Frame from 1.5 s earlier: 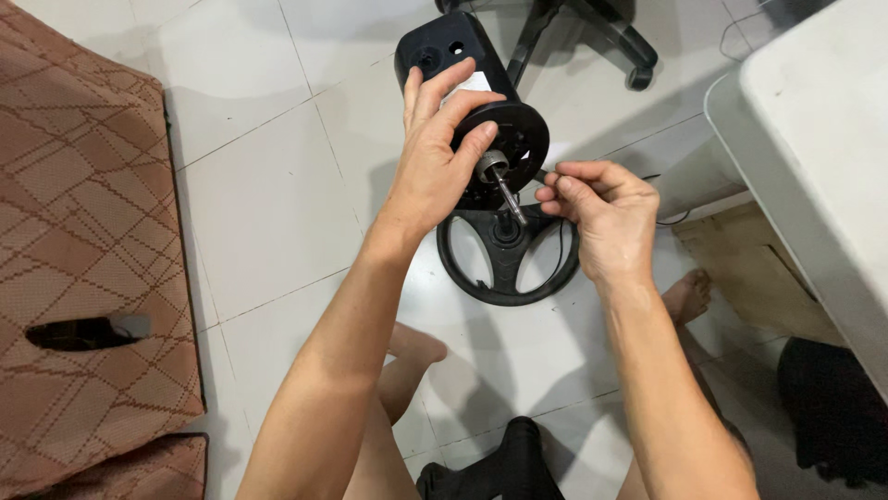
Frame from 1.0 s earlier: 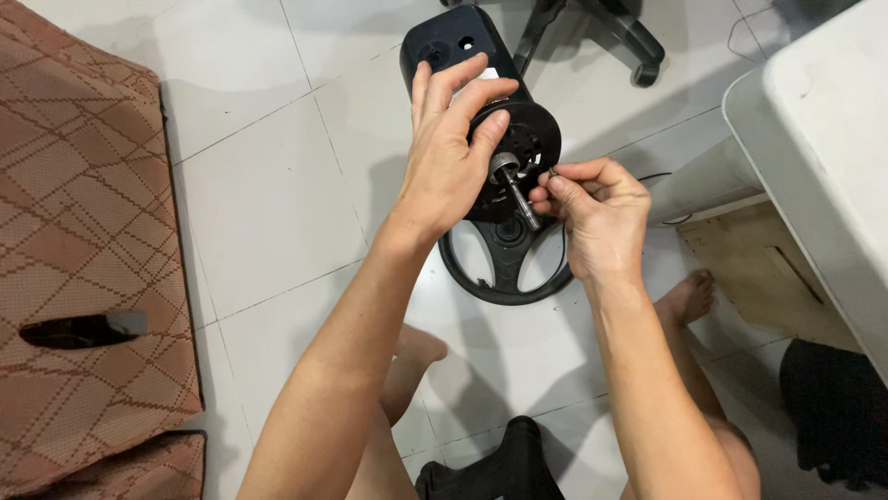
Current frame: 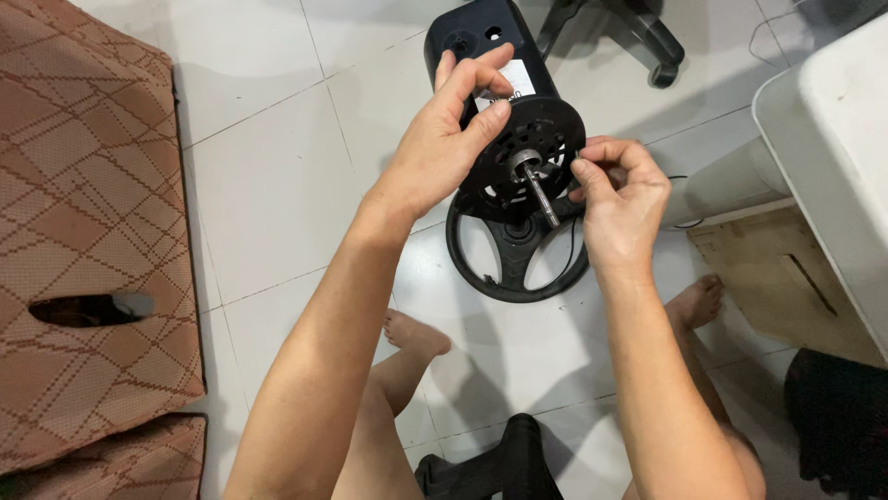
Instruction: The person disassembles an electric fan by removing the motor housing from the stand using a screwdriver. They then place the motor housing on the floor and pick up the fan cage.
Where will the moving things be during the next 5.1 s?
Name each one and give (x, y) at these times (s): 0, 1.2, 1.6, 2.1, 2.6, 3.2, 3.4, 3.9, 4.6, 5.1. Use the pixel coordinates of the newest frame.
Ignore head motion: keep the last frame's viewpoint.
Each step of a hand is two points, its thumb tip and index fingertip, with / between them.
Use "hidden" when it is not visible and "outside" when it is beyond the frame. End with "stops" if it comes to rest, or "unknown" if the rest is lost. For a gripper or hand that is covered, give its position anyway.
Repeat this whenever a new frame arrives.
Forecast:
small metal screw: (577, 154) (545, 188) (576, 196) (562, 157) (572, 155) (550, 157) (551, 154) stops
left hand: (506, 108)/(504, 99) (511, 136)/(511, 107) (509, 134)/(513, 107) (516, 136)/(513, 104) (524, 136)/(515, 96) stops
right hand: (578, 159)/(586, 155) (546, 194)/(550, 192) (578, 199)/(584, 195) (562, 165)/(568, 164) (568, 163)/(573, 164) (552, 168)/(556, 162) (553, 163)/(557, 159) (550, 153)/(560, 157) stops

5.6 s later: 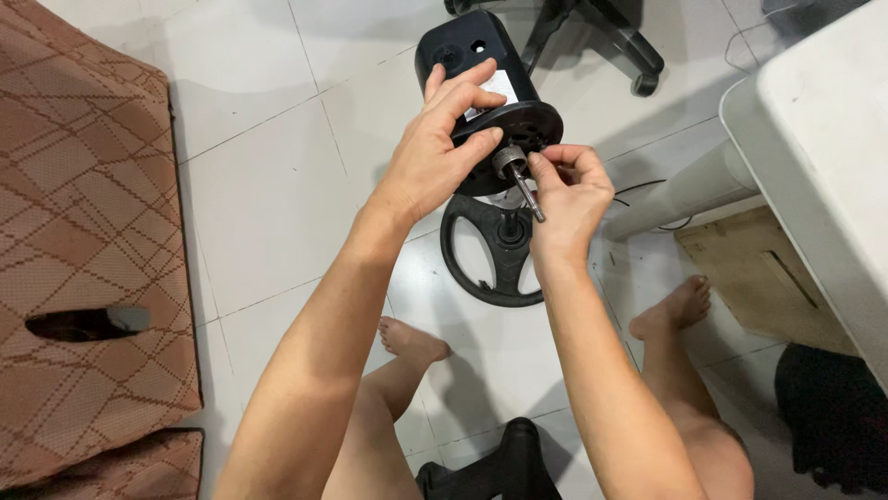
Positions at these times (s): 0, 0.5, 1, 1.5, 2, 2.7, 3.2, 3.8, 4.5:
blue-handled screwdriver: hidden hidden hidden hidden outside (818, 184) (585, 249) (575, 248) (573, 243)
left hand: (494, 139)/(497, 108) (473, 131)/(498, 106) (470, 134)/(497, 107) (499, 141)/(496, 106) (498, 135)/(495, 101) (495, 112)/(492, 104) (497, 136)/(489, 101) stops
right hand: (535, 152)/(543, 156) (531, 163)/(535, 160) (529, 161)/(533, 164) (545, 177)/(561, 169) outside (816, 249)/(861, 204) (591, 294)/(607, 254) (582, 291)/(595, 253) (563, 304)/(603, 264)

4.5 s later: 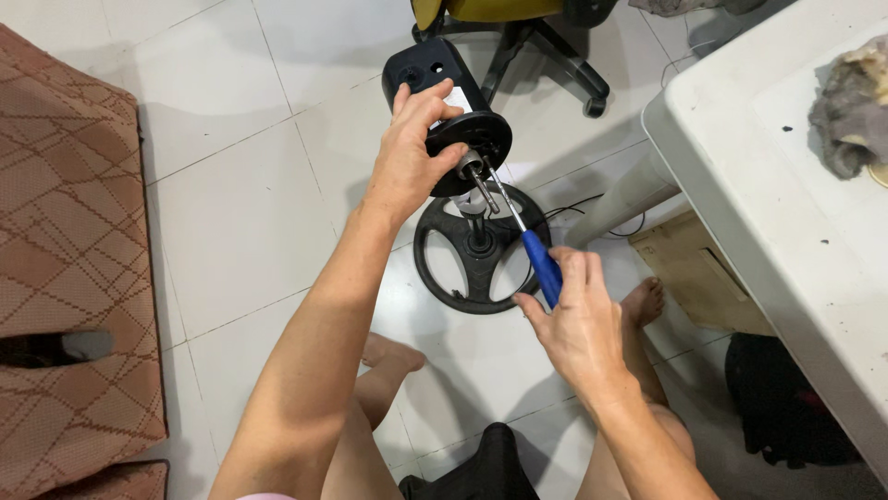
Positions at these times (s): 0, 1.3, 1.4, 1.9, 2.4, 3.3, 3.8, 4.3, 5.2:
blue-handled screwdriver: (530, 240) (550, 224) (543, 226) (537, 232) (536, 232) (539, 234) (532, 232) (528, 238) (535, 236)
left hand: (463, 150)/(456, 121) (458, 150)/(454, 123) (459, 149)/(454, 124) (458, 150)/(452, 123) (457, 150)/(451, 120) (451, 148)/(453, 120) (445, 118)/(454, 121) (445, 119)/(456, 118) (455, 151)/(454, 122)
right hand: (524, 295)/(556, 257) (559, 255)/(578, 234) (551, 253)/(568, 236) (546, 280)/(567, 251) (557, 261)/(569, 242) (569, 262)/(568, 254) (556, 271)/(555, 267) (530, 285)/(564, 252) (541, 277)/(561, 257)

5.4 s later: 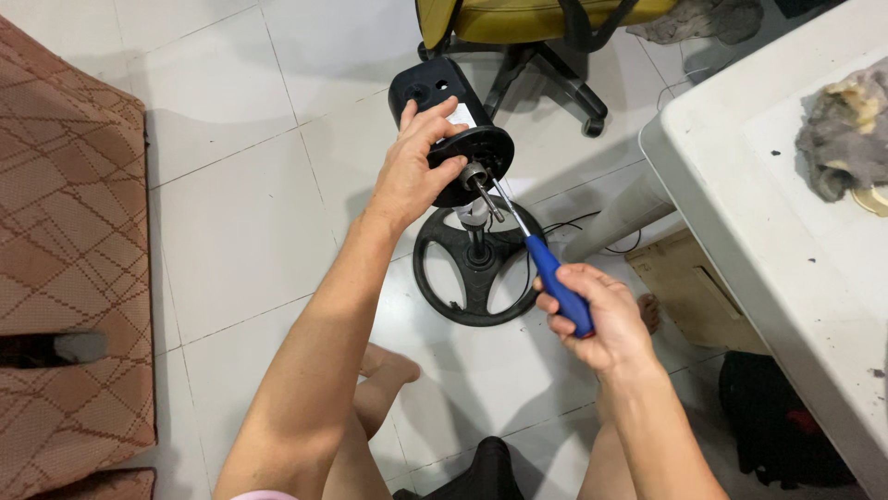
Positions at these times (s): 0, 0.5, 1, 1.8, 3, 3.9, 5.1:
blue-handled screwdriver: (536, 246) (536, 247) (530, 247) (533, 247) (540, 246) (559, 231) (546, 242)
right hand: (562, 270)/(557, 271) (534, 291)/(557, 254) (545, 269)/(539, 264) (557, 264)/(543, 257) (547, 276)/(556, 255) (576, 265)/(569, 231) (561, 273)/(572, 257)

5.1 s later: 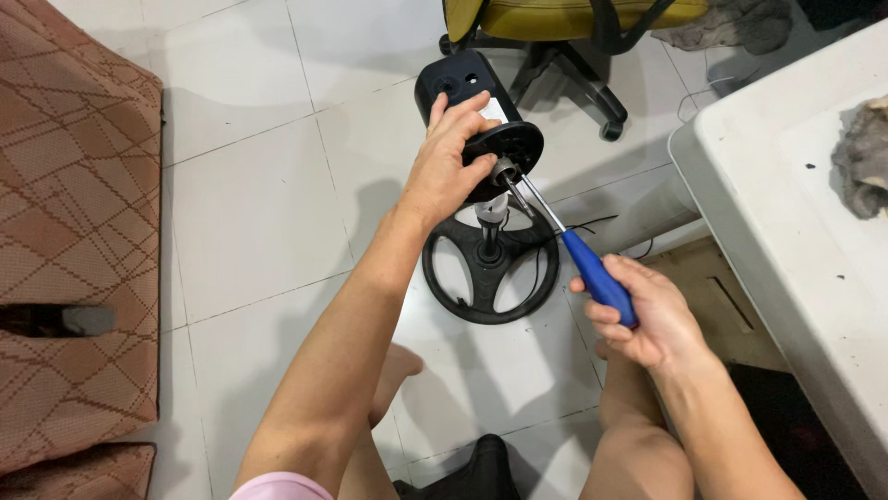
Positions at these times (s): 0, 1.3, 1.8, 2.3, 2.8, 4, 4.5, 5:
blue-handled screwdriver: (572, 240) (563, 246) (582, 236) (574, 237) (564, 242) (570, 250) (807, 263) (854, 256)
right hand: (587, 273)/(597, 258) (566, 305)/(590, 274) (600, 274)/(625, 254) (585, 295)/(596, 272) (606, 273)/(587, 276) (616, 288)/(588, 294) (807, 341)/(841, 317) (862, 349)/outside

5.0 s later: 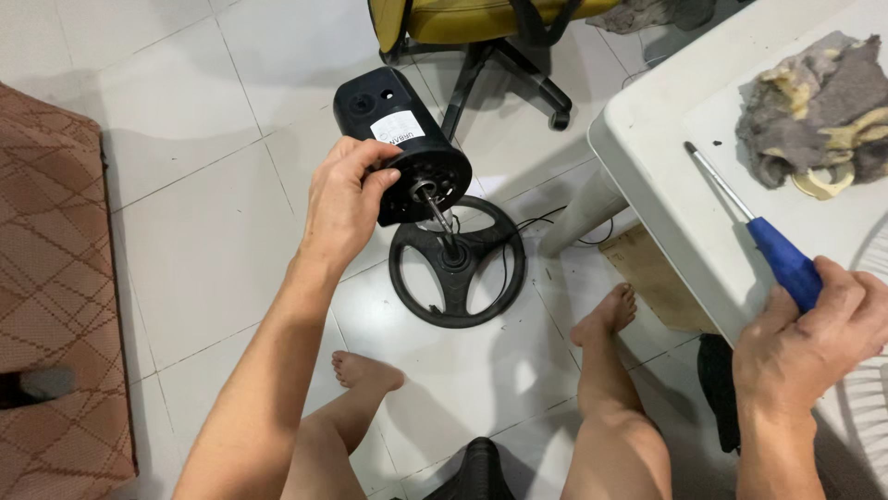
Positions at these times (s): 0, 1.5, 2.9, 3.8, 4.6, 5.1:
round black motor cover plate: (423, 185) (429, 206) (421, 177) (416, 177) (419, 169) (420, 162)
left hand: (391, 172)/(396, 154) (388, 203)/(396, 186) (402, 169)/(392, 153) (418, 152)/(408, 104) (417, 136)/(423, 123) (404, 118)/(431, 117)
right hand: (787, 315)/(810, 286) (448, 220)/(454, 205) (442, 188)/(445, 177) (438, 187)/(438, 176) (445, 174)/(447, 163) (444, 167)/(447, 154)

